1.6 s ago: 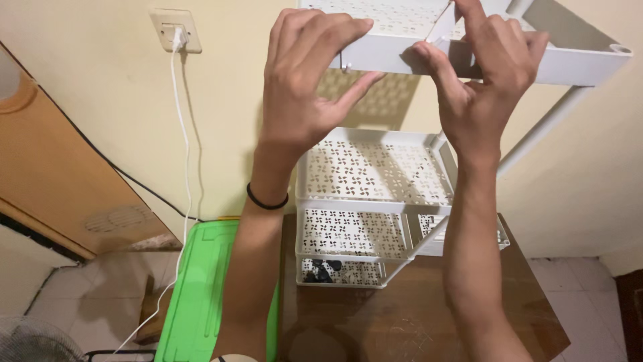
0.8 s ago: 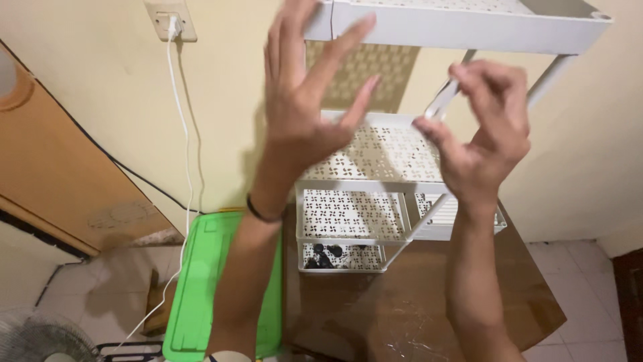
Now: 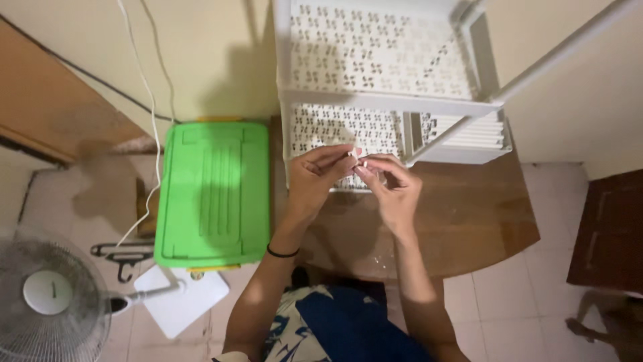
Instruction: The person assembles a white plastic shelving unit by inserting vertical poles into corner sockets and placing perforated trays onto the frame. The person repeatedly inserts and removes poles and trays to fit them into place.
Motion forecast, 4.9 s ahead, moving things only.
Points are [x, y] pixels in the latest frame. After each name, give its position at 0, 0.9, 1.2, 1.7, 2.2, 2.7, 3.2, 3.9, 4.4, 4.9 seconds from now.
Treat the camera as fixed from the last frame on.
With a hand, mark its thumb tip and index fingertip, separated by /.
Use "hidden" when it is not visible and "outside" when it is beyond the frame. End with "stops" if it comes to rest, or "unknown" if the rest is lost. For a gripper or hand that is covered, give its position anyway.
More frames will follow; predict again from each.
small white plastic hook: [357, 157] [339, 188] hidden hidden hidden hidden hidden hidden hidden hidden
left hand: [349, 162]/[349, 147] [321, 221]/[322, 214] [317, 223]/[320, 216] [330, 206]/[329, 201] [330, 194]/[333, 189] [341, 154]/[340, 144] outside outside outside outside
right hand: [362, 172]/[365, 162] [347, 191]/[344, 194] [346, 175]/[341, 181] [333, 205]/[327, 199] [338, 191]/[336, 173] [343, 150]/[348, 136] outside outside outside outside

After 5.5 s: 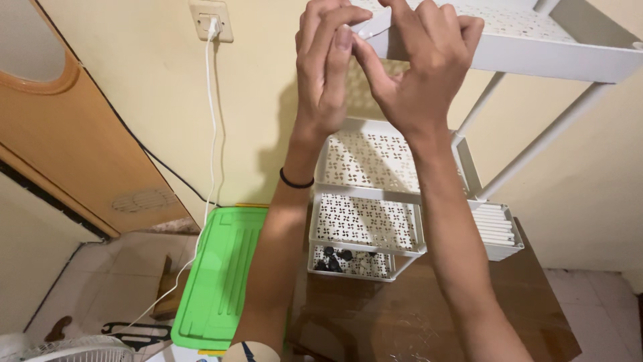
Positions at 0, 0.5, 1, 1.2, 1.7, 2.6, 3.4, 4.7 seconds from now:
small white plastic hook: [374, 26] [373, 15] [382, 20] [391, 64] [382, 241] [364, 307] hidden hidden
left hand: [341, 34]/[364, 23] [347, 21]/[361, 6] [353, 21]/[358, 1] [375, 62]/[374, 37] [369, 244]/[371, 225] [337, 321]/[340, 320] [345, 312]/[341, 317] [386, 288]/[376, 285]
right hand: [362, 46]/outside [360, 26]/outside unknown

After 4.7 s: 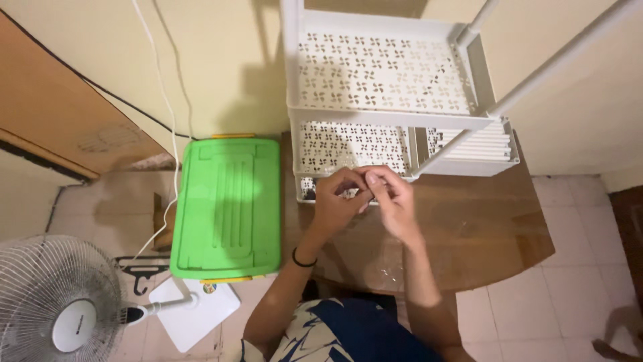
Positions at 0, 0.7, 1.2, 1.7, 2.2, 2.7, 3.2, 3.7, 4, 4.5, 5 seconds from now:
white tiered shelving frame: [377, 118] [377, 118] [377, 118] [377, 118] [377, 118] [377, 118] [377, 118] [377, 118] [377, 118] [383, 118] [394, 120]
left hand: [372, 188]/[362, 186] outside outside outside outside outside outside outside outside outside outside
right hand: [371, 178]/[360, 172] outside outside outside outside outside outside outside outside outside outside

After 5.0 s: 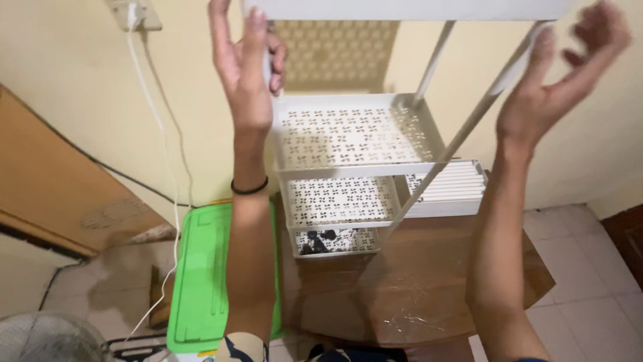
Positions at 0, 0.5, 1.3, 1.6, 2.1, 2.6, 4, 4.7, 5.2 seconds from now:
white perforated tray: [407, 7] [370, 13] [359, 7] [372, 15] [396, 31] [407, 31] [434, 36] [433, 49] [419, 57]
white tiered shelving frame: [352, 171] [349, 180] [351, 188] [349, 192] [339, 202] [347, 202] [354, 197] [350, 203] [331, 191]
left hand: [250, 17]/outside [270, 39]/[242, 9] [542, 62]/outside [510, 81]/[496, 19] [430, 110]/[398, 47] [424, 102]/[428, 33] [444, 76]/[472, 28] [473, 110]/[447, 27] [411, 189]/[388, 155]
right hand: [544, 34]/[597, 11] [499, 49]/[518, 24] [491, 89]/[517, 66] [496, 110]/[493, 89] [443, 125]/[436, 107] [464, 95]/[520, 42] [471, 82]/[518, 47] [519, 84]/[551, 58] [491, 54]/[481, 35]

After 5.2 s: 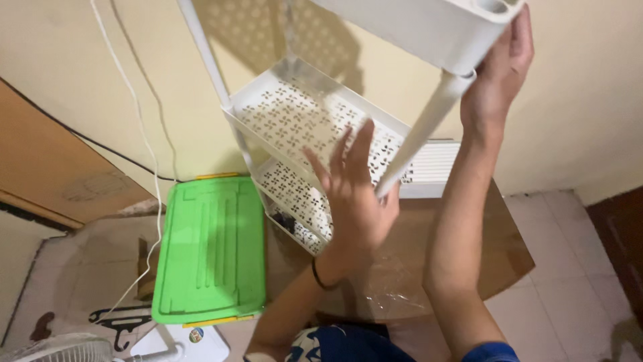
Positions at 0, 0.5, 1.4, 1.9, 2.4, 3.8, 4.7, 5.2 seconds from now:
white perforated tray: [422, 18] [410, 28] [356, 6] outside outside hidden outside outside
white tiered shelving frame: [311, 166] [313, 167] [315, 178] [299, 178] [319, 173] [319, 173] [316, 160] [323, 165]
left hand: [398, 169]/[373, 131] [355, 201]/[359, 183] [281, 159]/[236, 133] [249, 123]/[204, 102] outside unknown
right hand: [503, 18]/outside [505, 31]/[489, 54] [459, 77]/[420, 64] [421, 43]/[398, 52] [438, 23]/[409, 55] [479, 52]/[454, 48] [386, 71]/[392, 58] [415, 102]/[421, 84]

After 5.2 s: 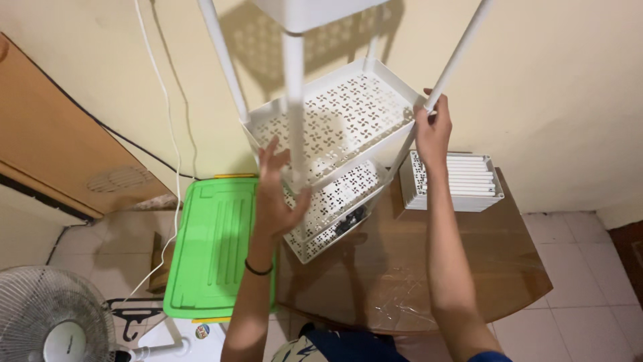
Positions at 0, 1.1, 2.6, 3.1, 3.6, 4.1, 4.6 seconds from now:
white perforated tray: [321, 8] [473, 2] hidden hidden [505, 28] [360, 101] [368, 166]
left hand: [310, 184]/[298, 164] [255, 109]/[227, 101] unknown
right hand: [420, 108]/[426, 91] [401, 159]/[432, 142] [547, 27]/[522, 18] [552, 25]/[506, 20] [532, 45]/[499, 34] [547, 157]/[535, 99] [504, 247]/[518, 207]

